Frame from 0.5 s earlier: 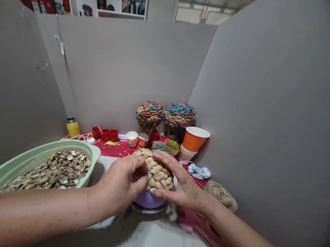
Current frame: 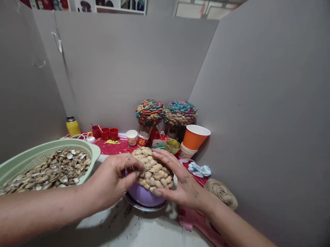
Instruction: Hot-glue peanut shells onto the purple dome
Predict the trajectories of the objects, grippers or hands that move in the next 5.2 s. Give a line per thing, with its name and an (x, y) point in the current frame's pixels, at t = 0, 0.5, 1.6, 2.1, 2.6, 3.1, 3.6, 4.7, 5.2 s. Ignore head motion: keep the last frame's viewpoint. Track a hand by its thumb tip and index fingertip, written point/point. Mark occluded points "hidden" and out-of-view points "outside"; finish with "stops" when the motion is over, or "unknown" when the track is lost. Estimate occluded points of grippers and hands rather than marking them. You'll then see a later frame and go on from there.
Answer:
left hand: (135, 173)/(145, 175) (137, 174)/(142, 176) (135, 178)/(141, 177) (141, 178)/(145, 180) (138, 172)/(144, 174) (137, 172)/(143, 166) (137, 171)/(142, 147) (143, 178)/(147, 150) (143, 177)/(146, 150)
right hand: (154, 190)/(152, 155) (154, 190)/(152, 155) (154, 191)/(152, 156) (154, 192)/(152, 156) (152, 182)/(151, 159) (150, 175)/(149, 160) (150, 175)/(148, 158) (152, 172)/(148, 155) (151, 172)/(149, 153)

